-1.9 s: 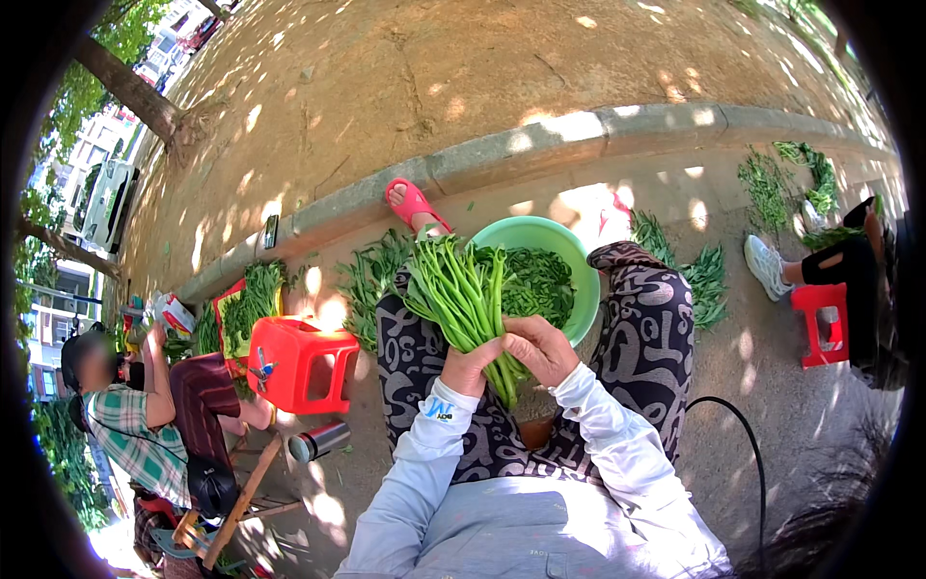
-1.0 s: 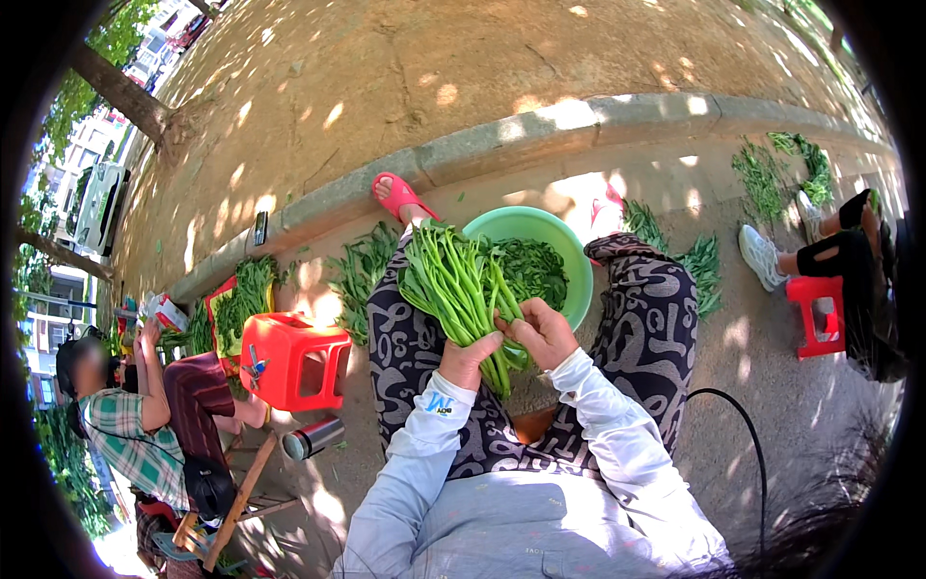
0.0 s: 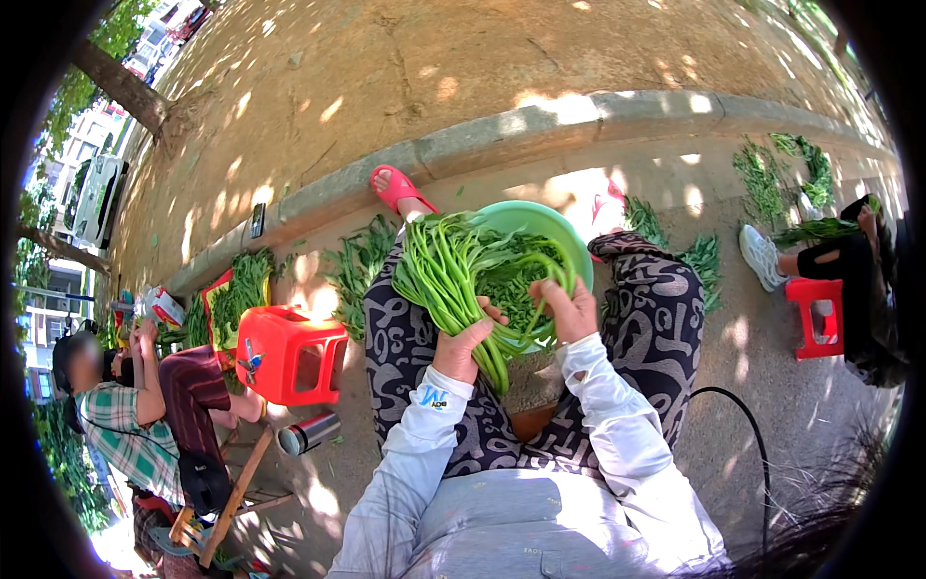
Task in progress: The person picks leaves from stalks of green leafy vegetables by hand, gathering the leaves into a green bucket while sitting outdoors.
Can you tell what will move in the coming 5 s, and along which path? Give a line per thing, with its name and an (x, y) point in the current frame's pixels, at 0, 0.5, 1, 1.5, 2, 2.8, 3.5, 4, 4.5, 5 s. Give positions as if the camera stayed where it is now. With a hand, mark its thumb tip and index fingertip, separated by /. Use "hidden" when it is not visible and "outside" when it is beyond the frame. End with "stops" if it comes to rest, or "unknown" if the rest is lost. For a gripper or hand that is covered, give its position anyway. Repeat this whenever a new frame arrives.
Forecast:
bunch of water spinach stalks: (454, 282) (452, 289) (457, 287) (473, 287) (457, 283) (464, 283) (475, 273) (478, 274) (496, 281) (480, 286)
right hand: (547, 284)/(544, 281) (493, 338)/(497, 315) (567, 269)/(563, 263) (510, 315)/(513, 307) (550, 286)/(546, 278) (523, 301)/(521, 287) (526, 286)/(526, 284) (498, 335)/(502, 309) (536, 294)/(542, 280) (525, 305)/(526, 286)

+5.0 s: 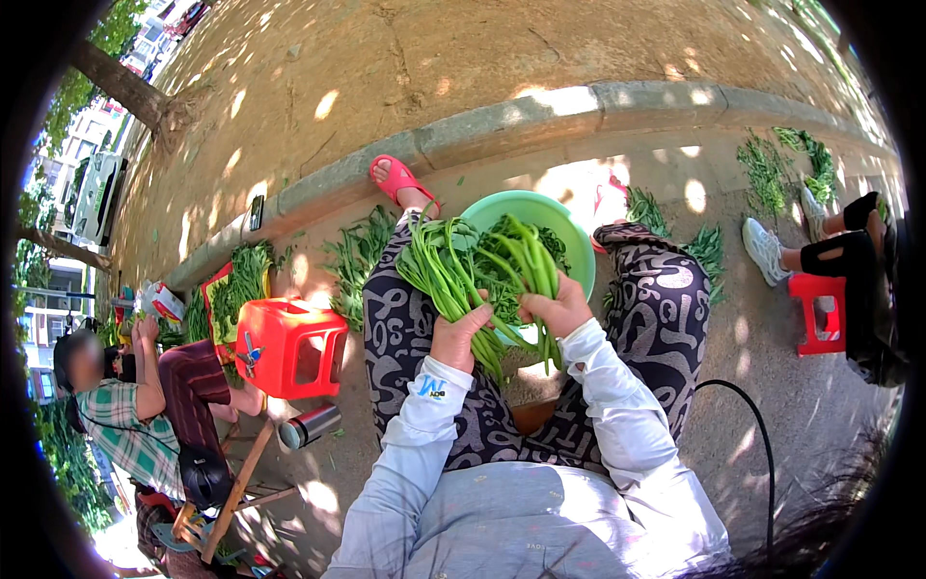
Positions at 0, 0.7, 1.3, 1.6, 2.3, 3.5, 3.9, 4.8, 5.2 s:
bunch of water spinach stalks: (480, 278) (483, 279) (476, 281) (496, 277) (542, 243) (564, 239) (486, 281) (494, 280) (492, 275)
right hand: (526, 297)/(528, 277) (510, 306)/(510, 283) (497, 327)/(497, 296) (511, 313)/(510, 287) (595, 243)/(602, 237) (540, 279)/(545, 264) (497, 324)/(500, 294) (505, 324)/(504, 292) (499, 326)/(497, 296)

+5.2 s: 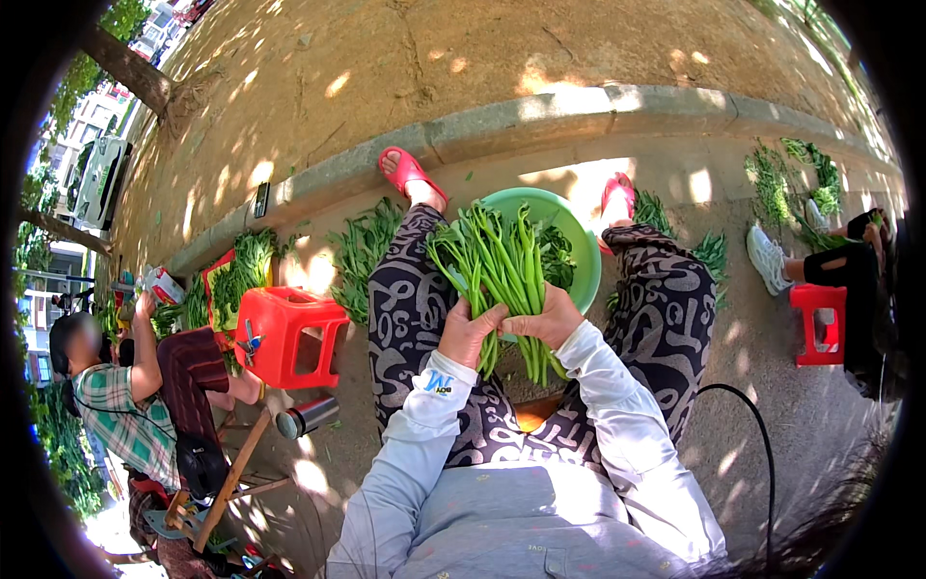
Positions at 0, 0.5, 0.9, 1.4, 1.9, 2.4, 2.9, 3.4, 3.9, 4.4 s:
bunch of water spinach stalks: (501, 271) (585, 215) (536, 257) (519, 265) (517, 272) (508, 268) (485, 254) (481, 276) (407, 287) (356, 285)
left hand: (502, 305)/(497, 290) (485, 301)/(481, 283) (493, 303)/(486, 276) (497, 308)/(484, 278) (485, 291)/(499, 273) (476, 293)/(506, 271) (497, 307)/(508, 283) (503, 333)/(524, 292) (400, 290)/(405, 255) (335, 307)/(333, 270)
right hand: (506, 322)/(505, 293) (605, 246)/(605, 235) (531, 294)/(533, 272) (507, 308)/(513, 276) (497, 312)/(507, 275) (495, 321)/(511, 275) (500, 347)/(497, 285) (502, 366)/(485, 337) (526, 291)/(513, 280) (530, 285)/(524, 269)

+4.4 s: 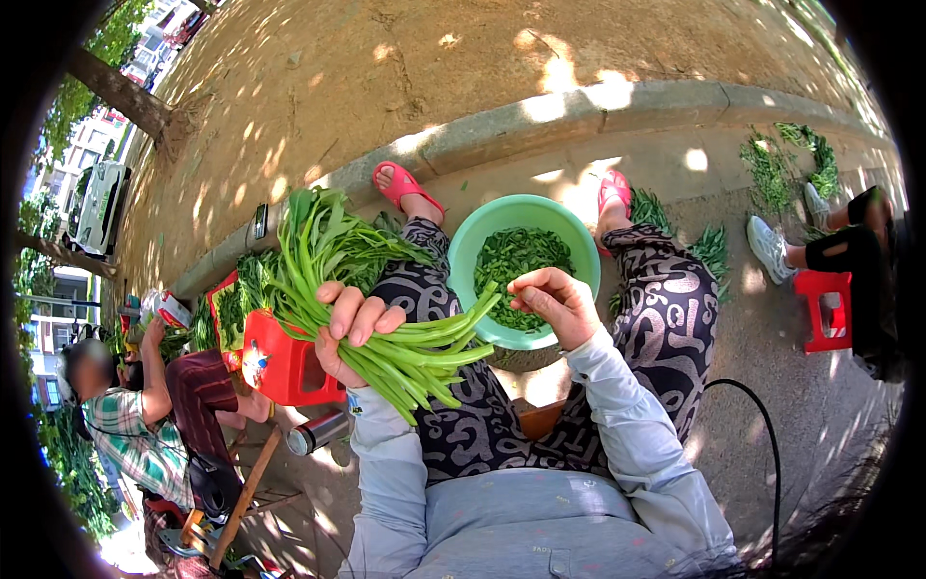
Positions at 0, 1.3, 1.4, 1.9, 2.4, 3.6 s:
bunch of water spinach stalks: (350, 307) (404, 306) stops
left hand: (331, 329)/(327, 294) (391, 306)/(393, 284) stops
right hand: (526, 295)/(519, 279) (525, 310)/(523, 304) (525, 309)/(524, 303) (529, 299)/(523, 297) (539, 289)/(539, 278) (520, 307)/(515, 306)

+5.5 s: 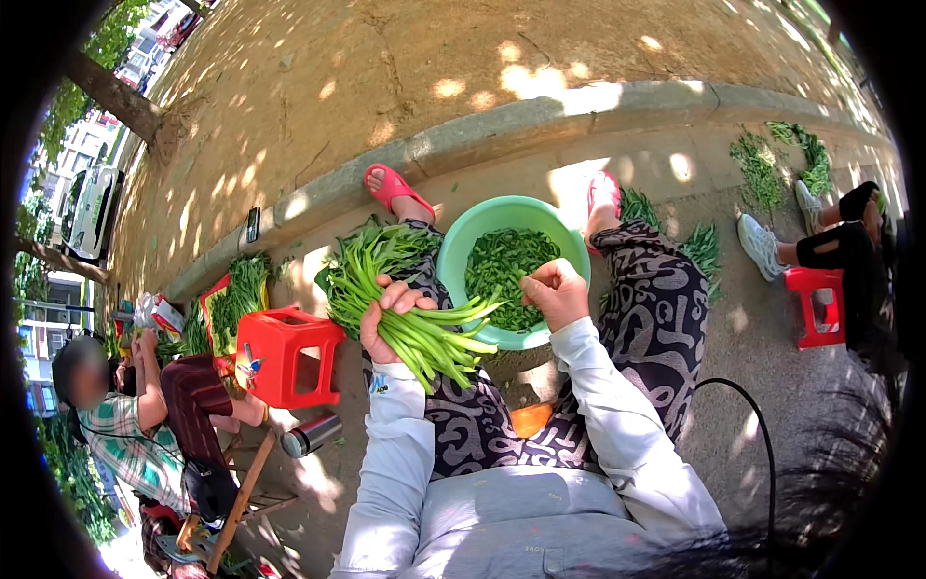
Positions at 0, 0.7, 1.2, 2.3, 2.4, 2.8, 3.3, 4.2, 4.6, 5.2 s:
bunch of water spinach stalks: (392, 303) (394, 301) (387, 303) (271, 228) (257, 235) (299, 308) (300, 287) (365, 315) (367, 307) (373, 289)
left hand: (378, 305)/(382, 281) (374, 305)/(378, 281) (379, 302)/(384, 278) (266, 212)/(283, 190) (268, 230)/(284, 210) (320, 299)/(330, 294) (332, 297)/(336, 296) (395, 323)/(403, 323) (398, 320)/(409, 320) (398, 330)/(407, 335)
right hand: (524, 282)/(529, 277) (503, 307)/(499, 303) (514, 299)/(509, 300) (525, 271)/(526, 276) (524, 274)/(524, 278) (523, 282)/(524, 286) (525, 291)/(525, 294) (517, 302)/(516, 304) (514, 305)/(511, 307) (509, 306)/(507, 307)

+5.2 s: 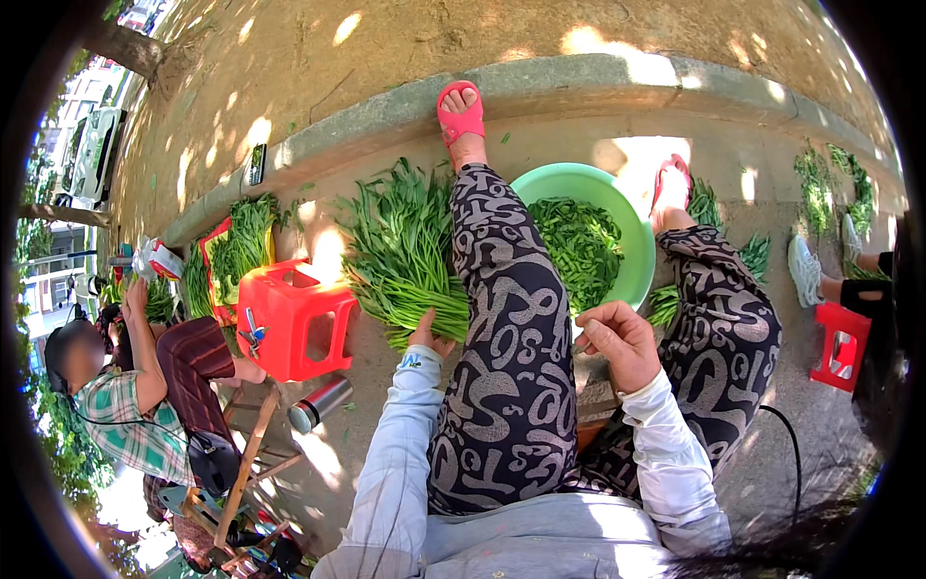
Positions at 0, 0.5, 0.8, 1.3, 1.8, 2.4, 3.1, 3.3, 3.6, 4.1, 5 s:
leafy bunch of water spinach: (703, 204) (703, 204) (703, 204) (703, 204) (703, 204) (703, 204) (708, 260) (706, 258) (707, 257) (718, 254) (710, 255)
left hand: (430, 303)/(438, 305) (424, 294)/(432, 297) (399, 316)/(397, 310) (559, 327)/(559, 283) (706, 425)/(717, 408) (706, 420)/(709, 416) (700, 420)/(705, 417) (695, 423)/(702, 419) (696, 423)/(705, 419) (710, 422)/(707, 414) (699, 423)/(701, 418)
right hand: (593, 325)/(588, 323) (571, 331)/(570, 327) (558, 335)/(557, 331) (715, 354)/(717, 329) (684, 289)/(698, 289) (677, 325)/(716, 328) (680, 321)/(706, 319) (680, 322)/(701, 319) (685, 324)/(699, 320) (704, 316)/(711, 317) (688, 313)/(700, 315)

